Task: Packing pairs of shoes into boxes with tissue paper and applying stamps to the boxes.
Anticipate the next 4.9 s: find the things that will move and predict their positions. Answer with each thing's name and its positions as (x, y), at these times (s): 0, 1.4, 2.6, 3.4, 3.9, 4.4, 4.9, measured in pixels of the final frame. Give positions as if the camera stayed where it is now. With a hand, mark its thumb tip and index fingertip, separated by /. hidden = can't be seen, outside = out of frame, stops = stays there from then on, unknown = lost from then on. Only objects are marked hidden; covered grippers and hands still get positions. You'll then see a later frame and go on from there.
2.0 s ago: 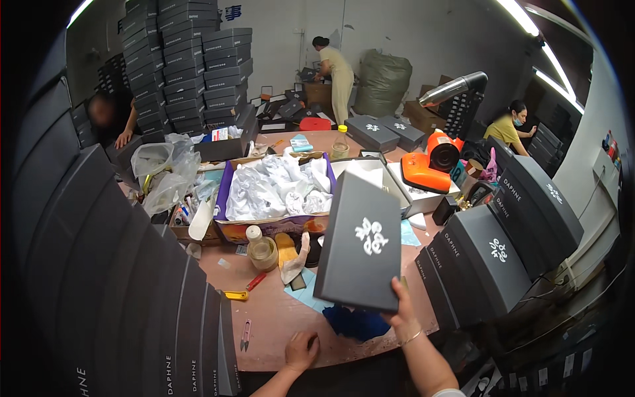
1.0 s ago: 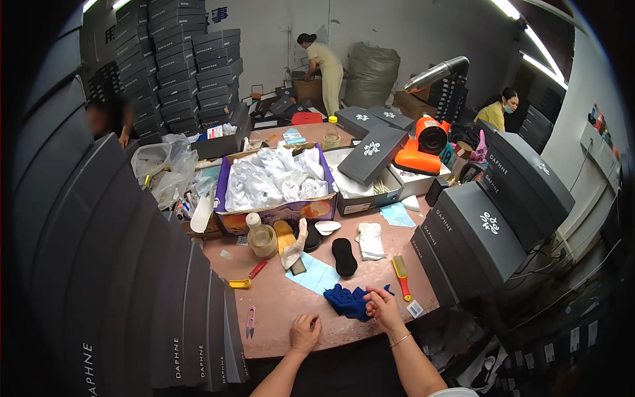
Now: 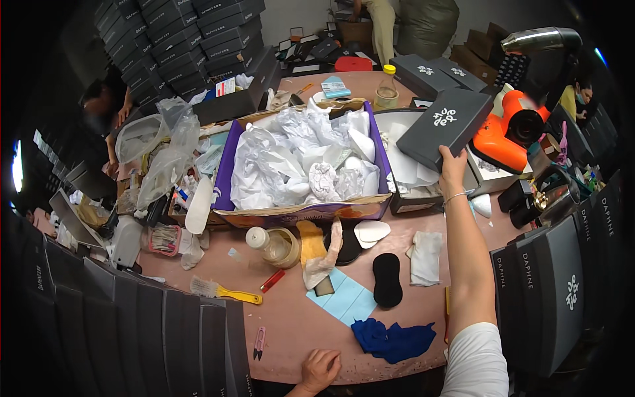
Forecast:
dark grey shoe box with white logo: (446, 127) (499, 148) hidden hidden hidden hidden hidden
left hand: (338, 357)/(337, 353) (339, 344)/(339, 333) (404, 363)/(424, 346) (406, 364)/(427, 348) stops
right hand: (440, 146)/(456, 142) (401, 372)/(403, 369) (429, 307)/(434, 302) (447, 301)/(451, 295) (455, 286)/(459, 281) (417, 306)/(424, 301) (398, 314)/(395, 313)

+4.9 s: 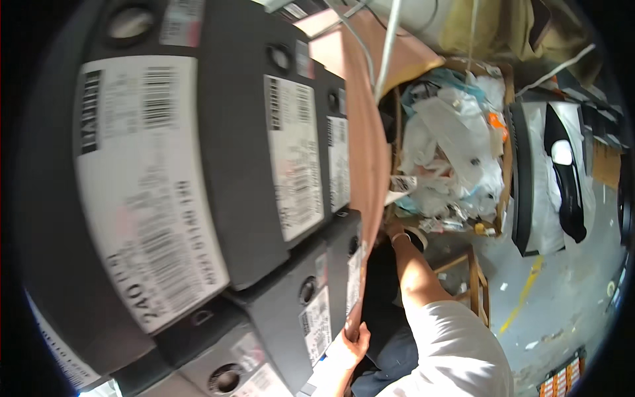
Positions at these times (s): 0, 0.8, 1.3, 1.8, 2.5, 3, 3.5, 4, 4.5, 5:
left hand: (362, 326)/(341, 319) (365, 327)/(343, 320) (369, 311)/(354, 297) (388, 308)/(366, 290) (389, 313)/(369, 295) (392, 314)/(371, 294) (369, 336)/(347, 333) (384, 367)/(376, 361) (380, 357)/(371, 350) (361, 389)/(351, 384)
right hand: (384, 213)/(387, 210) (367, 232)/(374, 217) (357, 207)/(358, 189) (402, 213)/(401, 199) (416, 222)/(416, 212) (423, 231)/(423, 225) (405, 251)/(404, 247) (339, 347)/(337, 343) unknown

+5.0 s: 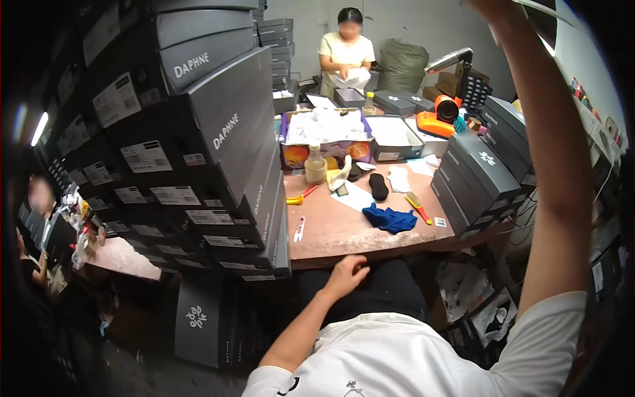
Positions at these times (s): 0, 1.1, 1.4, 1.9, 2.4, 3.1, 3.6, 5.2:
dark grey shoe box base: hidden (346, 221) (345, 226) (366, 224) (348, 220) (345, 212) (344, 222) (368, 196)
dark grey shoe box lid with white inside: hidden (340, 242) (339, 239) (353, 201) (338, 226) (343, 233) (335, 239) (312, 218)
blue cloth: (389, 218) (384, 217) (405, 205) (405, 205) (405, 205) (342, 240) (344, 204) (400, 192)
left hand: (367, 270)/(364, 261) (335, 243)/(322, 238) (326, 240)/(321, 239) (331, 200)/(344, 211) (326, 244)/(322, 241) (316, 248)/(318, 245) (320, 252)/(313, 246) (351, 240)/(347, 223)
right hand: outside (396, 235)/(392, 222) (392, 227)/(394, 221) (391, 205)/(385, 199) (389, 234)/(386, 227) (352, 265)/(344, 254) (338, 225)/(332, 206) (368, 210)/(368, 194)

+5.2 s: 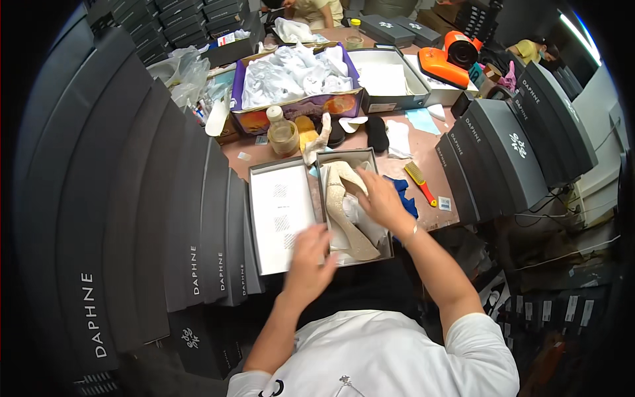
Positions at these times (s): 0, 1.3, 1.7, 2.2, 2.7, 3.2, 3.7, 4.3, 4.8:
beige high-heeled shoe: (344, 210) (335, 247) (281, 213) (278, 194) (278, 194) (278, 194) (278, 194) (278, 194) (284, 206)
beige high-heeled shoe: hidden hidden (332, 207) (317, 230) (308, 249) (306, 247) (324, 247) (348, 220) (340, 211)
crumpled tissue paper wad: hidden hidden hidden (341, 214) (334, 233) (341, 227) (315, 225) (345, 191) (338, 195)
left hand: (332, 255)/(327, 233) (330, 267)/(310, 227) (282, 236)/(260, 217) (301, 222)/(328, 215) (282, 234)/(315, 234) (283, 238)/(314, 235) (314, 239)/(333, 234) (305, 225)/(296, 210) (288, 220)/(284, 206)
right hand: (354, 201)/(354, 178) (331, 237)/(341, 178) (331, 245)/(341, 198) (339, 241)/(331, 212) (344, 235)/(339, 218) (338, 239)/(335, 222) (319, 237)/(315, 204) (343, 195)/(342, 168) (346, 225)/(359, 196)

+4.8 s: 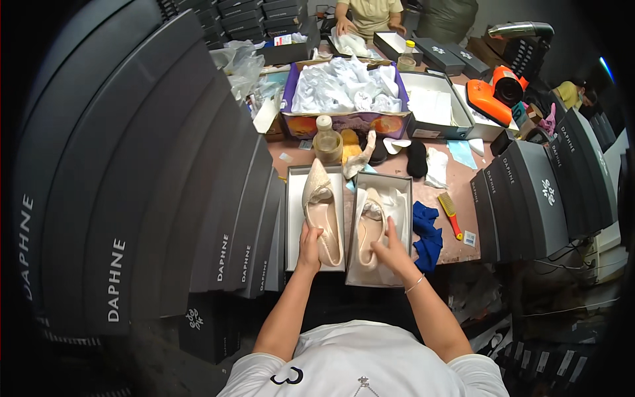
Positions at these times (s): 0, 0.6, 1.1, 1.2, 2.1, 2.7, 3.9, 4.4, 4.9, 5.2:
beige high-heeled shoe: (321, 212) (324, 263) (347, 262) (345, 258) (378, 235) (370, 273) (320, 260) (316, 263) (312, 266) (342, 296)
beige high-heeled shoe: (371, 227) (396, 258) (396, 262) (404, 238) (369, 209) stops
white wiping cloth: (436, 167) (436, 167) (436, 167) (436, 167) (438, 167) (393, 233) (329, 124) (373, 139) (348, 150) (354, 286)
clear plastic bottle with white cap: (326, 138) (326, 138) (326, 138) (326, 138) (326, 138) (326, 138) (326, 139) (352, 125) (322, 138) (322, 138)
left hand: (319, 226)/(317, 211) (326, 255)/(344, 256) (350, 268)/(364, 289) (345, 268)/(360, 287) (342, 235)/(367, 228) (349, 241)/(372, 237) (318, 246)/(343, 238) (314, 248)/(341, 239) (306, 247)/(330, 238) (333, 262)/(355, 257)
right hand: (374, 242)/(392, 216) (392, 278)/(376, 273) (396, 265)/(373, 281) (398, 253)/(384, 251) (445, 162)/(447, 163) (391, 223)/(397, 218) (330, 131)/(330, 114) (381, 117)/(387, 109) (328, 150)/(329, 148) (357, 296)/(355, 287)

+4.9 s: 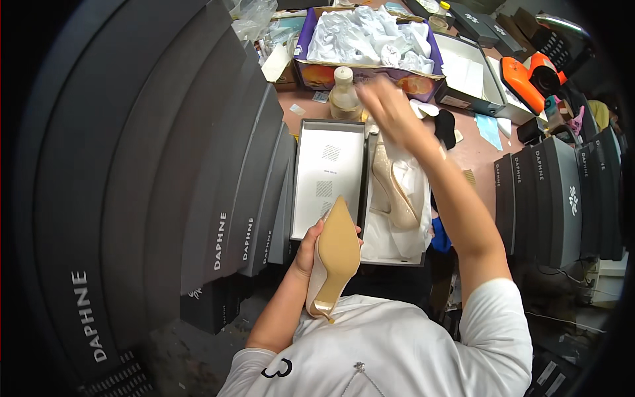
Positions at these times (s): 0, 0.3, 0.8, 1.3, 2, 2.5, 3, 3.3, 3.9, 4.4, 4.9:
beige high-heeled shoe: (333, 258) (349, 274) (347, 284) (339, 282) (333, 283) (337, 285) (341, 287) (336, 282) (318, 213) (324, 168) (324, 168)
beige high-heeled shoe: (391, 187) (391, 187) (391, 187) (391, 187) (391, 187) (391, 187) (391, 187) (391, 187) (381, 165) (380, 205) (348, 247)
white wiping cloth: (382, 111) (378, 281) (381, 314) (373, 301) (393, 311) (414, 274) (412, 267) (390, 299) (408, 181) (428, 264) (369, 238)
left hand: (320, 218)/(347, 207) (348, 237)/(372, 232) (351, 251)/(376, 253) (335, 247)/(363, 245) (338, 245)/(369, 245) (342, 251)/(373, 248) (343, 255)/(374, 255) (339, 242)/(367, 241) (327, 181)/(328, 160) (327, 168)/(376, 160) (336, 198)/(363, 189)
right hand: (356, 107)/(356, 104) (371, 279)/(371, 270) (370, 288)/(372, 287) (353, 287)/(359, 285) (367, 293)/(369, 292) (367, 288)/(371, 286) (364, 275)/(368, 273) (361, 298)/(364, 294) (392, 190)/(401, 180) (404, 229)/(394, 235) (368, 224)/(371, 216)

